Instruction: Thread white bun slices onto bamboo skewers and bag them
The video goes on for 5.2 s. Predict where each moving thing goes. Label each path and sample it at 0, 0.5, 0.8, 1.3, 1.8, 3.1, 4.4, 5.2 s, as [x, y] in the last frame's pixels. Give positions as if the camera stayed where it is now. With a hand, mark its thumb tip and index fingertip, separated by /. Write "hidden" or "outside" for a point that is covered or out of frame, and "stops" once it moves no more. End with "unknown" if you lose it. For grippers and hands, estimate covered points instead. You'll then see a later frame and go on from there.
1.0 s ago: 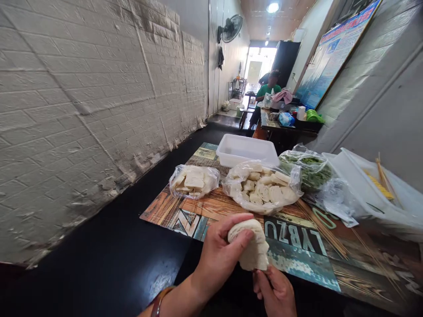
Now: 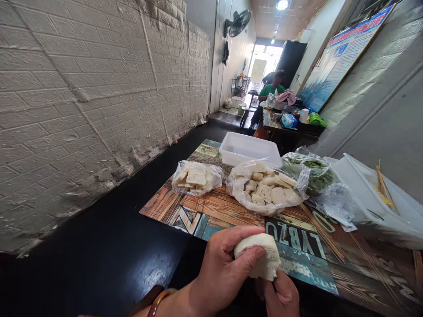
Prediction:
bamboo skewer with three white bun slices: [260, 256] [256, 251] [236, 229] [239, 221] [237, 219] [239, 203] [196, 177] [208, 178]
left hand: [261, 249]/[266, 236] [257, 239]/[261, 233] [241, 205]/[239, 194] [219, 198]/[227, 197] [237, 206]/[249, 207] [166, 185]/[167, 180] [206, 157]/[205, 161] [209, 159]/[207, 164]
right hand: [263, 273]/[257, 290] [256, 265]/[254, 289] [247, 264]/[240, 273] [252, 255]/[244, 261] [251, 252]/[245, 261] [247, 246]/[240, 249] [193, 197]/[192, 202] [195, 188]/[198, 195]

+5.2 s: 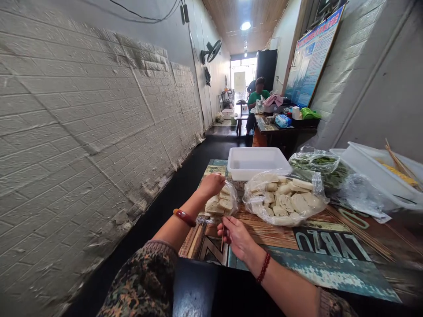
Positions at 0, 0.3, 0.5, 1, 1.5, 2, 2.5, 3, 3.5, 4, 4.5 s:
bamboo skewer with three white bun slices: [225, 201] [227, 189] stops
bamboo skewer: hidden hidden hidden hidden hidden hidden hidden hidden hidden [355, 265] [280, 269]
white bun slice: hidden hidden hidden hidden hidden hidden [276, 206] [264, 204] [263, 232] [263, 239] [254, 241]
left hand: [222, 182]/[221, 187] [222, 182]/[224, 179] [232, 212]/[235, 204] [248, 207]/[248, 204] [271, 204]/[273, 203] [283, 210]/[281, 209] [275, 209]/[274, 207] [264, 206]/[261, 200] [265, 234]/[261, 224] [264, 237]/[260, 231] [250, 236]/[254, 233]
right hand: [218, 216]/[221, 222] [235, 228]/[235, 229] [257, 231]/[253, 233] [294, 236]/[286, 237] [340, 221]/[336, 215] [337, 216]/[337, 219] [332, 216]/[329, 216] [330, 215]/[330, 217] [327, 216]/[328, 215] [341, 238]/[327, 224] [300, 301]/[281, 270]

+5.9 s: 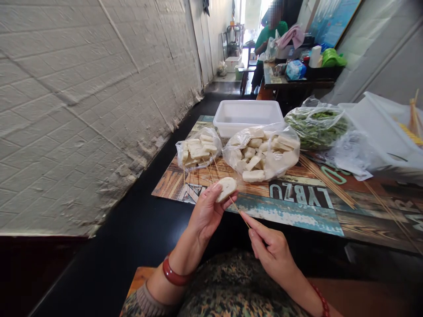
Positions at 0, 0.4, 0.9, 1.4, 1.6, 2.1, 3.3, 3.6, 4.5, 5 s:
bamboo skewer: [240, 212] [241, 213] [245, 219] [253, 232] [254, 234] [253, 237] [273, 223] [274, 221] [246, 229] [249, 227]
white bun slice: [225, 188] [229, 191] [231, 195] [240, 215] [240, 219] [248, 222] [272, 212] [272, 211] [242, 218] [245, 216]
white bun slice: hidden hidden hidden hidden hidden hidden [255, 159] [254, 160] [233, 185] [224, 189]
left hand: [224, 185]/[228, 181] [228, 189]/[230, 182] [224, 189]/[230, 179] [240, 217]/[244, 204] [241, 221]/[246, 208] [241, 224]/[247, 211] [259, 180]/[264, 175] [253, 180]/[259, 175] [225, 174]/[228, 179] [224, 186]/[228, 184]
right hand: [251, 231]/[240, 213] [251, 231]/[240, 212] [252, 231]/[240, 214] [256, 241]/[249, 237] [255, 242]/[249, 238] [253, 242]/[247, 239] [275, 224]/[263, 227] [277, 223]/[264, 226] [249, 229]/[243, 236] [248, 228]/[240, 232]

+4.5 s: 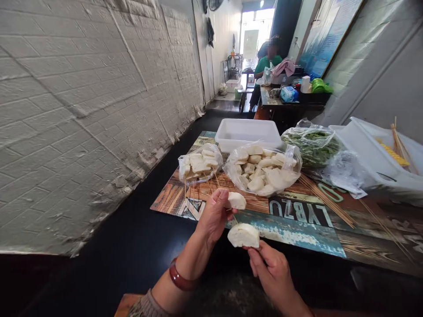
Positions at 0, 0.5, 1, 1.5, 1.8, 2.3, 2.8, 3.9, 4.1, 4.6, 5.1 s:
bamboo skewer: [248, 247] [251, 246] [246, 248] [246, 248] [246, 247] [246, 247] [247, 246] [262, 264] stops
white bun slice: [244, 236] [248, 234] [242, 236] [242, 236] [242, 235] [243, 235] [245, 233] [263, 254] stops
white bun slice: [236, 201] [227, 204] [227, 205] [227, 205] [227, 205] [229, 209] [234, 212] [250, 236] stops
left hand: [228, 189]/[231, 195] [227, 201]/[231, 199] [224, 199]/[231, 199] [225, 200]/[232, 198] [226, 201]/[232, 199] [230, 207]/[234, 201] [235, 210]/[239, 205] [248, 240]/[253, 226] stops
right hand: [251, 247]/[245, 255] [250, 247]/[242, 251] [246, 250]/[238, 253] [246, 250]/[238, 252] [246, 250]/[238, 252] [247, 247]/[239, 254] [247, 244]/[241, 254] [258, 262]/[258, 286] [259, 261]/[258, 282] [257, 260]/[257, 280] [258, 259]/[255, 278]

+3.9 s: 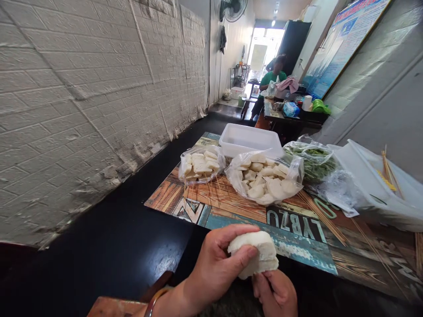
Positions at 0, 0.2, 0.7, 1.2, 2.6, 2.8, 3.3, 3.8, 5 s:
bamboo skewer: [260, 274] [261, 273] [261, 273] [261, 272] [277, 263] [281, 261] [279, 261] [263, 264] [251, 260]
white bun slice: [262, 263] [263, 262] [263, 262] [263, 262] [272, 252] [276, 251] [276, 250] [259, 252] [248, 248]
white bun slice: [253, 244] [254, 243] [254, 244] [253, 243] [265, 229] [269, 228] [270, 227] [253, 230] [243, 225]
white bun slice: hidden hidden hidden hidden hidden [263, 178] [253, 180] [246, 196] [238, 203]
left hand: [256, 248]/[260, 233] [255, 248]/[259, 233] [255, 248]/[260, 236] [254, 245]/[259, 234] [264, 190]/[266, 183] [263, 192]/[265, 188] [257, 175]/[253, 173] [242, 195]/[240, 190] [237, 202]/[236, 195]
right hand: [258, 272]/[255, 297] [259, 271]/[255, 293] [258, 269]/[254, 291] [259, 268]/[253, 289] [276, 260]/[271, 280] [280, 260]/[276, 280] [277, 260]/[273, 278] [261, 263]/[258, 285] [250, 261]/[247, 281]

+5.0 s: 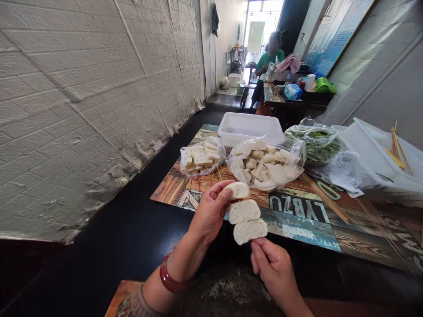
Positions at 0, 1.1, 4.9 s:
bamboo skewer: [253, 242] [253, 242] [239, 211]
white bun slice: [251, 232] [251, 232] [234, 199]
white bun slice: [245, 211] [244, 212] [226, 183]
white bun slice: [237, 190] [237, 194] [218, 169]
left hand: [235, 189]/[235, 183] [237, 193]/[234, 190] [177, 173]/[181, 167]
right hand: [253, 243]/[250, 261] [252, 240]/[249, 261] [237, 215]/[233, 214]

